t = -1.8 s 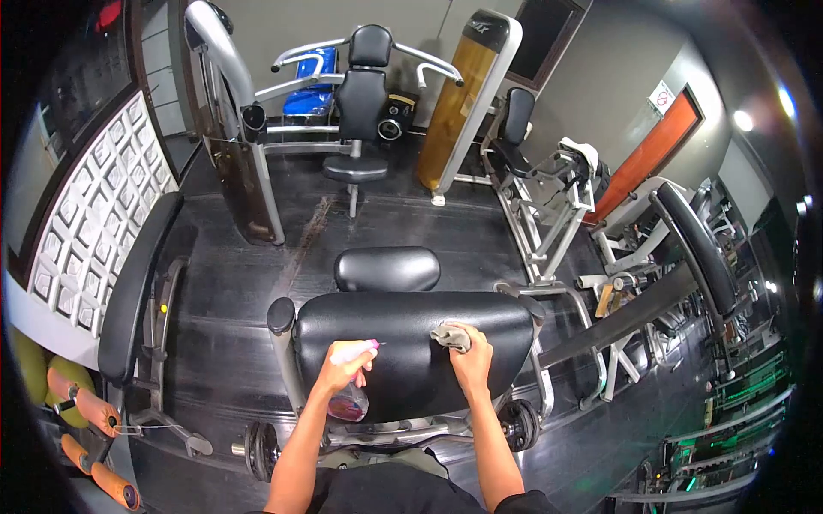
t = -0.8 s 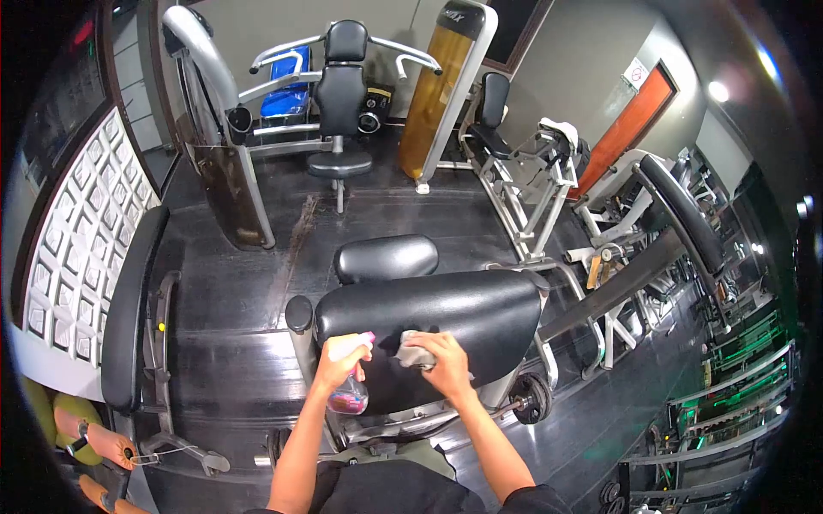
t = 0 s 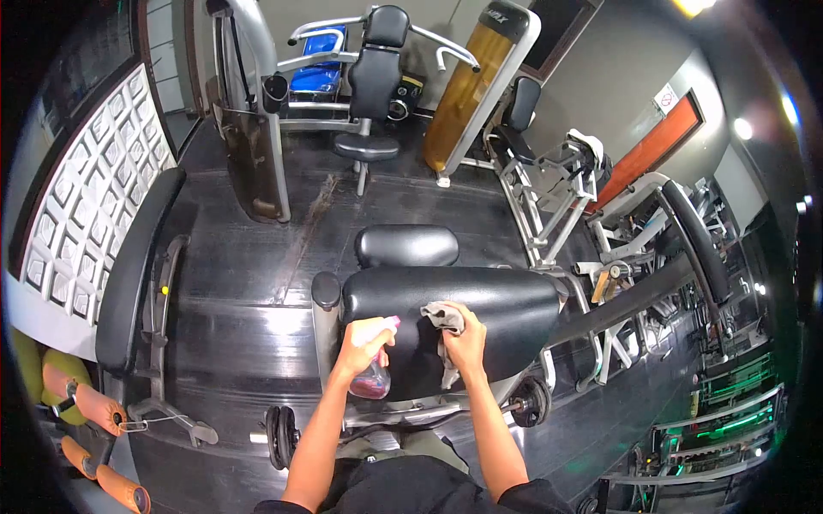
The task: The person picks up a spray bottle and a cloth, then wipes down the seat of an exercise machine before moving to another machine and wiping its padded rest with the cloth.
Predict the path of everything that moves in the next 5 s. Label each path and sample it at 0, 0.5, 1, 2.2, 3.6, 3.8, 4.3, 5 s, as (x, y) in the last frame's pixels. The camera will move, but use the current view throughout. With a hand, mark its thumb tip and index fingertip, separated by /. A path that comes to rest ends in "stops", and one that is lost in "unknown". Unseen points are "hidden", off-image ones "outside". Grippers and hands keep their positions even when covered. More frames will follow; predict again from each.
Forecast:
clear spray bottle with pink nozzle: (372, 361) (341, 359) (330, 353) (316, 360) (315, 394) (319, 393) (340, 390) (357, 382)
gray cleaning cloth: (445, 324) (400, 328) (388, 333) (362, 342) (367, 342) (373, 369) (381, 354) (400, 374)
left hand: (391, 331)/(395, 335) (353, 330)/(359, 330) (339, 324)/(348, 319) (320, 333)/(329, 332) (321, 374)/(323, 377) (326, 370)/(325, 375) (361, 373)/(355, 377) (376, 361)/(372, 366)
right hand: (444, 329)/(443, 303) (406, 337)/(399, 314) (400, 346)/(384, 324) (376, 353)/(353, 337) (377, 351)/(361, 336) (389, 376)/(366, 366) (392, 366)/(379, 348) (413, 381)/(395, 367)

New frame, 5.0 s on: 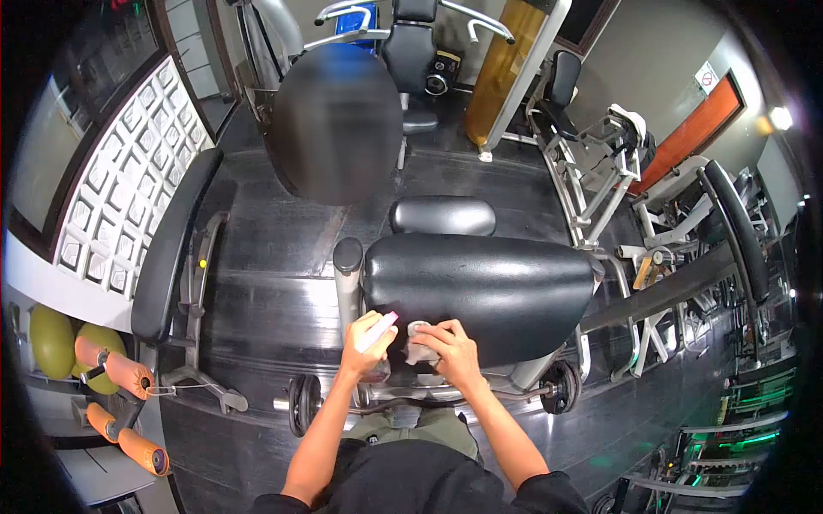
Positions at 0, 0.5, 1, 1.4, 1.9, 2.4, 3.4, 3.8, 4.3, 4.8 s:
clear spray bottle with pink nozzle: (374, 350) (374, 350) (397, 347) (390, 343) (389, 343) (390, 342) (440, 340) (437, 335) stops
gray cleaning cloth: (420, 344) (414, 337) (473, 324) (451, 343) (456, 345) (457, 339) (509, 358) (496, 311) (499, 315) (517, 314)
left hand: (394, 329)/(391, 334) (392, 333)/(391, 335) (422, 330)/(421, 333) (407, 324)/(409, 327) (408, 327)/(414, 320) (408, 325)/(412, 324) (471, 321)/(463, 329) (465, 317)/(464, 320) (473, 323)/(464, 324) (473, 324)/(465, 323)
right hand: (433, 353)/(415, 336) (427, 349)/(410, 330) (476, 340)/(473, 313) (460, 355)/(446, 338) (462, 355)/(453, 339) (464, 354)/(455, 333) (507, 366)/(516, 348) (493, 325)/(502, 301) (494, 332)/(502, 308) (514, 325)/(522, 301)

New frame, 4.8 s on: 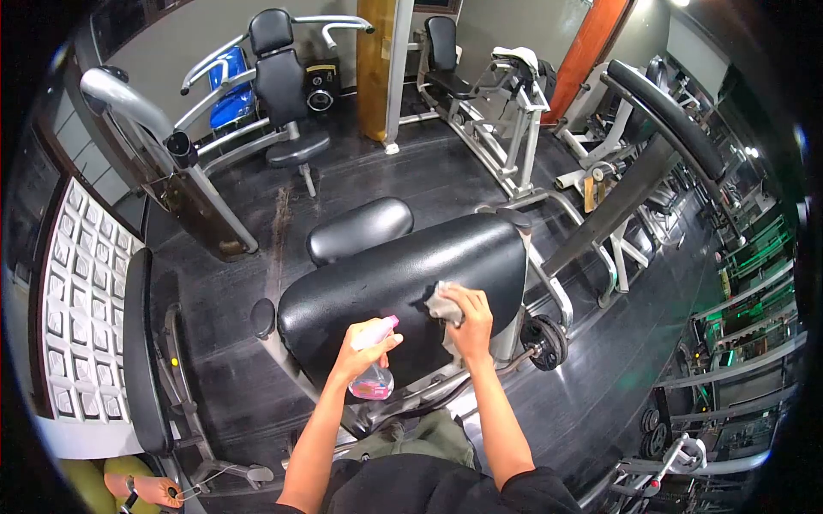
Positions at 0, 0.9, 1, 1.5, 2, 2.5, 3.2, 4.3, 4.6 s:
clear spray bottle with pink nozzle: (372, 359) (372, 360) (372, 360) (388, 362) (416, 344) (413, 341) (414, 342) (444, 331) (445, 330)
gray cleaning cloth: (446, 307) (434, 344) (440, 336) (446, 336) (485, 321) (464, 324) (475, 294) (474, 312) (486, 280)
left hand: (401, 337)/(395, 339) (394, 335)/(393, 336) (395, 334)/(393, 335) (413, 337)/(408, 338) (438, 310)/(437, 312) (426, 312)/(428, 310) (423, 315)/(426, 306) (460, 306)/(460, 308) (460, 307)/(460, 308)
right hand: (450, 317)/(444, 294) (441, 356)/(431, 335) (447, 349)/(437, 328) (452, 346)/(445, 327) (489, 332)/(486, 311) (469, 334)/(458, 320) (480, 307)/(473, 286) (481, 323)/(473, 307) (490, 291)/(488, 270)

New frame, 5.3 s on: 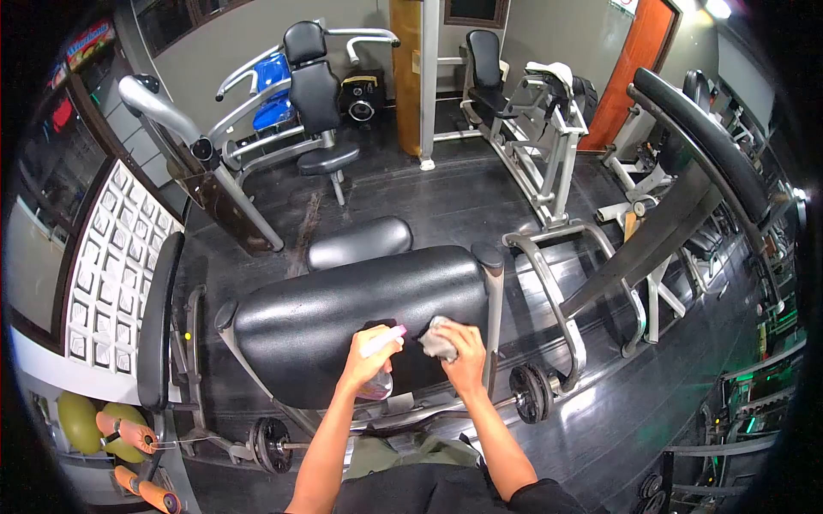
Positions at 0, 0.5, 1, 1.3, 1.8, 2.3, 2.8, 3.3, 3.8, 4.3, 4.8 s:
clear spray bottle with pink nozzle: (377, 362) (376, 362) (377, 363) (378, 362) (400, 360) (422, 366) (432, 369) (426, 367) (418, 368) stops
gray cleaning cloth: (438, 339) (456, 317) (461, 308) (463, 343) (479, 309) (489, 303) (498, 363) (477, 336) (493, 327) (495, 336) (473, 351)
left hand: (399, 343)/(400, 345) (397, 343)/(399, 344) (398, 342)/(399, 342) (398, 344)/(400, 344) (424, 340)/(424, 341) (449, 350)/(444, 356) (459, 351)/(449, 356) (450, 347)/(442, 355) (442, 353)/(439, 355) stops
right hand: (444, 353)/(436, 331) (458, 328)/(460, 300) (463, 318)/(466, 291) (464, 352)/(467, 328) (478, 318)/(488, 294) (486, 306)/(496, 284) (489, 360)/(497, 348) (475, 345)/(486, 323) (484, 329)/(493, 315) (484, 335)/(490, 333) (468, 361)/(474, 340)

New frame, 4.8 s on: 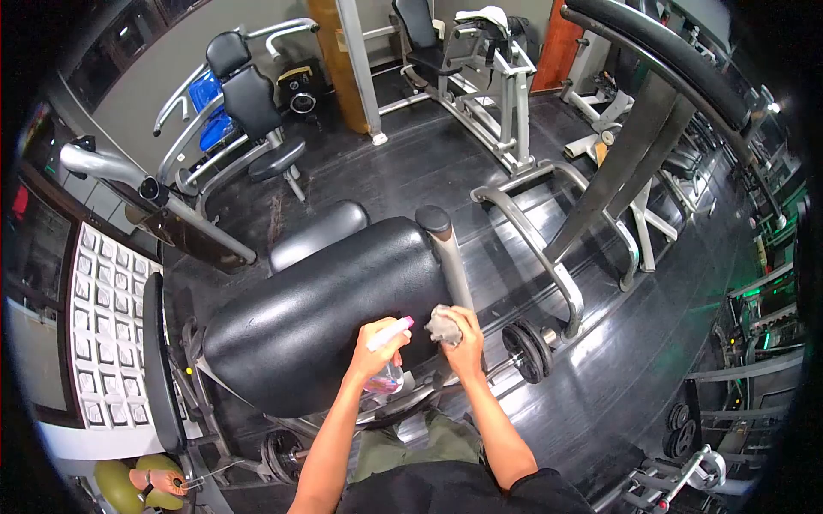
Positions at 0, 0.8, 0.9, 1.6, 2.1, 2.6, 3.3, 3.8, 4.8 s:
clear spray bottle with pink nozzle: (385, 356) (361, 384) (360, 385) (366, 388) (353, 395) (345, 399) (334, 406) (315, 412) (283, 429)
gray cleaning cloth: (444, 325) (417, 339) (424, 351) (416, 330) (415, 338) (407, 345) (396, 343) (365, 377) (337, 386)
left hand: (406, 334)/(406, 338) (371, 363)/(371, 365) (372, 364)/(373, 369) (384, 361)/(378, 369) (368, 371)/(366, 378) (358, 376)/(356, 385) (348, 380)/(348, 387) (329, 389)/(327, 394) (294, 410)/(292, 415)
right hand: (441, 336)/(441, 313) (421, 349)/(411, 329) (428, 362)/(414, 343) (419, 340)/(412, 317) (423, 346)/(409, 328) (417, 351)/(398, 333) (400, 352)/(393, 327) (375, 383)/(362, 365) (347, 391)/(332, 374)

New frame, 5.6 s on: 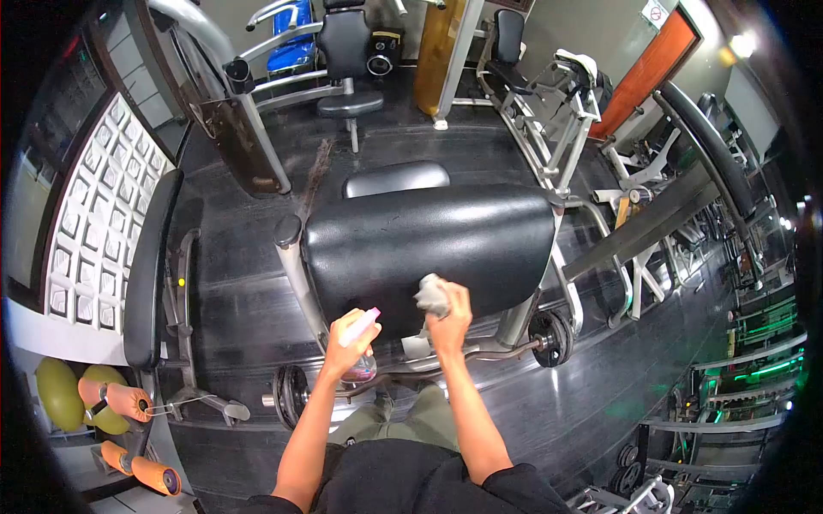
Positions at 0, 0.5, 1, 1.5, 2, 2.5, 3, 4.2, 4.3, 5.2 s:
clear spray bottle with pink nozzle: (359, 347) (359, 344) (364, 346) (349, 356) (313, 354) (293, 353) (292, 357) (279, 357) (277, 358) (310, 356)
gray cleaning cloth: (432, 297) (437, 290) (435, 291) (418, 307) (404, 309) (386, 313) (376, 307) (322, 332) (326, 330) (381, 342)
left hand: (380, 326)/(373, 331) (379, 323)/(374, 328) (379, 320)/(376, 325) (363, 330)/(359, 336) (332, 334)/(326, 339) (312, 337)/(309, 339) (311, 339)/(306, 341) (296, 340)/(293, 343) (293, 341)/(291, 345) (331, 335)/(332, 337)
right hand: (429, 309)/(436, 283) (437, 302)/(442, 271) (433, 302)/(440, 273) (422, 319)/(418, 291) (406, 319)/(408, 290) (390, 317)/(394, 295) (377, 315)/(379, 292) (338, 336)/(322, 317) (341, 334)/(323, 318) (381, 350)/(382, 325)

